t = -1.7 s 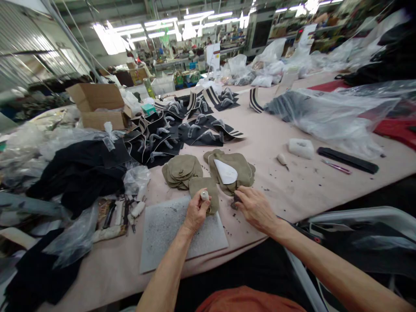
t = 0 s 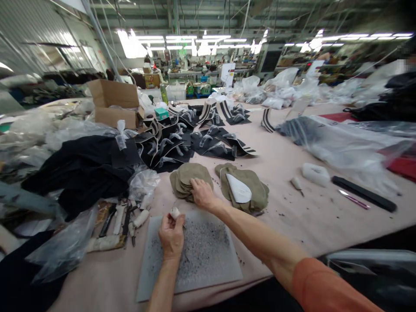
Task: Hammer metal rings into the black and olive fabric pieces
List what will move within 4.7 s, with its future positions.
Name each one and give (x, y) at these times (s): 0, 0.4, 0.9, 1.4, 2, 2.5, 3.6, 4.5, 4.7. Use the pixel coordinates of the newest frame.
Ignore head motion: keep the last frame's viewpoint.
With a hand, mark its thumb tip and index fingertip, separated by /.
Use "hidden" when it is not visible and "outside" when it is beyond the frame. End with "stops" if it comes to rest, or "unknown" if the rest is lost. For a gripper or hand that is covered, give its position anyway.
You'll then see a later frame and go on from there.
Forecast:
red and black claw hammer: (284, 240) (284, 240) (284, 240) (284, 240) (284, 240) (284, 240) (284, 240) (272, 202) (248, 219)
white-wrapped punch tool: (175, 214) (176, 212) (176, 210) (176, 213) (179, 212) (207, 211) (212, 212) (217, 215) (217, 216)
olive fabric flap: (239, 189) (238, 186) (237, 186) (230, 176) (212, 211) (216, 209) (219, 208) (214, 208) (214, 208)
left hand: (182, 214)/(177, 214) (183, 212)/(177, 212) (183, 211)/(178, 213) (183, 213)/(179, 215) (188, 213)/(184, 212) (213, 213)/(209, 210) (218, 215)/(215, 213) (221, 220)/(221, 218) (221, 221)/(221, 220)
right hand: (192, 189)/(190, 183) (240, 192)/(244, 184) (245, 192)/(246, 190) (235, 178)/(231, 176) (222, 236)/(216, 236) (224, 238)/(218, 238) (231, 237)/(225, 230) (268, 217)/(274, 228) (253, 223)/(259, 226)

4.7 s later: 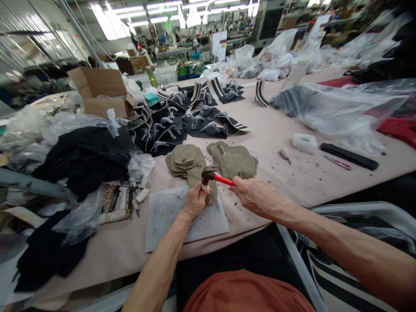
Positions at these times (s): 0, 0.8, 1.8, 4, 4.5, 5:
red and black claw hammer: (228, 182) (234, 180) (261, 194) (261, 194) (275, 173) (280, 183)
white-wrapped punch tool: (205, 186) (205, 187) (201, 185) (165, 189) stops
olive fabric flap: (198, 179) (198, 179) (204, 177) (186, 154) stops
left hand: (208, 189)/(209, 189) (208, 190)/(209, 188) (208, 181)/(200, 181) (172, 189)/(168, 191) stops
right hand: (232, 185)/(238, 188) (238, 188)/(244, 191) (205, 203)/(205, 194) (248, 174)/(251, 174) (270, 179)/(269, 179) (242, 177)/(241, 167)

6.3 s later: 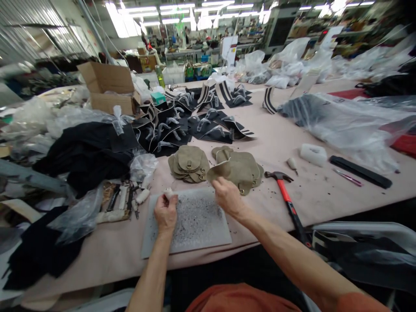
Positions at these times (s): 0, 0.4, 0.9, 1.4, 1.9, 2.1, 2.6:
white-wrapped punch tool: (169, 194) (169, 194) (196, 188) (198, 188) (198, 189) (201, 190) (205, 191)
olive fabric flap: (220, 172) (202, 188) (204, 187) stops
left hand: (175, 195)/(171, 196) (176, 195)/(172, 196) (202, 189)/(200, 189) (205, 188)/(202, 190) (206, 192)/(202, 192) (208, 194)/(203, 193) (210, 195)/(207, 193)
right hand: (220, 188)/(216, 188) (216, 204)/(212, 205) (212, 215)/(207, 211) (215, 221)/(207, 213) (221, 217)/(214, 209) (256, 201)/(254, 193) (285, 201)/(291, 203)

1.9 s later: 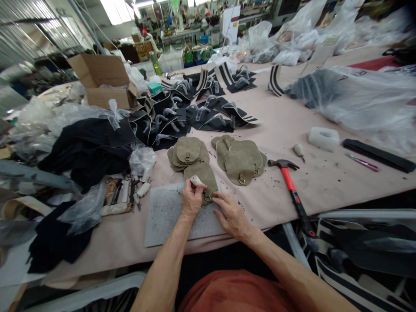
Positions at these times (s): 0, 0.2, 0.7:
right hand: (219, 208)/(211, 200) (255, 191)/(253, 183) (287, 190)/(293, 191)

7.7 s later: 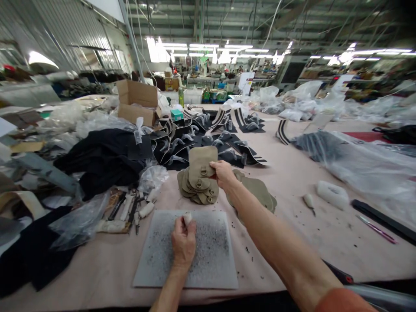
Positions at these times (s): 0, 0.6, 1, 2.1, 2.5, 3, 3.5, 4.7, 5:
red and black claw hammer: (338, 273) (296, 239) (306, 248) (303, 252) (303, 252) (303, 252) (303, 252) (302, 311) (280, 225)
white-wrapped punch tool: (188, 219) (188, 216) (189, 214) (189, 217) (187, 216) (210, 209) (212, 210) (221, 216) (221, 217)
olive fabric flap: (203, 166) (200, 177) stops
olive fabric flap: (255, 192) (255, 192) (255, 192) (214, 204) (215, 211) (219, 214) (221, 214) (219, 209) (219, 209)
left hand: (193, 220)/(189, 220) (194, 217)/(188, 216) (196, 216)/(189, 216) (194, 220)/(190, 219) (195, 217)/(190, 217) (218, 211)/(215, 210) (220, 213)/(216, 213) (225, 223)/(225, 222) (225, 224)/(225, 221)
right hand: (208, 165)/(211, 164) (267, 220)/(268, 218) (286, 230)/(284, 232) (226, 203)/(231, 205) (227, 216)/(231, 217) (229, 220)/(231, 220) (228, 219)/(231, 220) (289, 293)/(292, 306) (277, 239)/(281, 251)

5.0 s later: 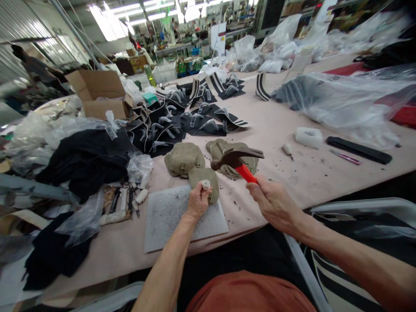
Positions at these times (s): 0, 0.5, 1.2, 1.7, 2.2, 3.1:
red and black claw hammer: (250, 177) (236, 168) (249, 180) (261, 192) stops
white-wrapped punch tool: (205, 185) (205, 186) (206, 186) (205, 185) (192, 173) (169, 190)
olive fabric flap: (203, 179) (203, 179) (203, 179) (206, 178) (209, 183) (180, 155)
left hand: (209, 190)/(209, 188) (209, 191)/(209, 188) (209, 191)/(209, 188) (211, 190)/(209, 185) (203, 172)/(193, 176) (177, 190)/(176, 193)
right hand: (245, 188)/(250, 197) (235, 175)/(241, 180) (249, 184)/(254, 196) (216, 189)/(219, 190) (214, 190)/(215, 191) (194, 164)/(195, 164)

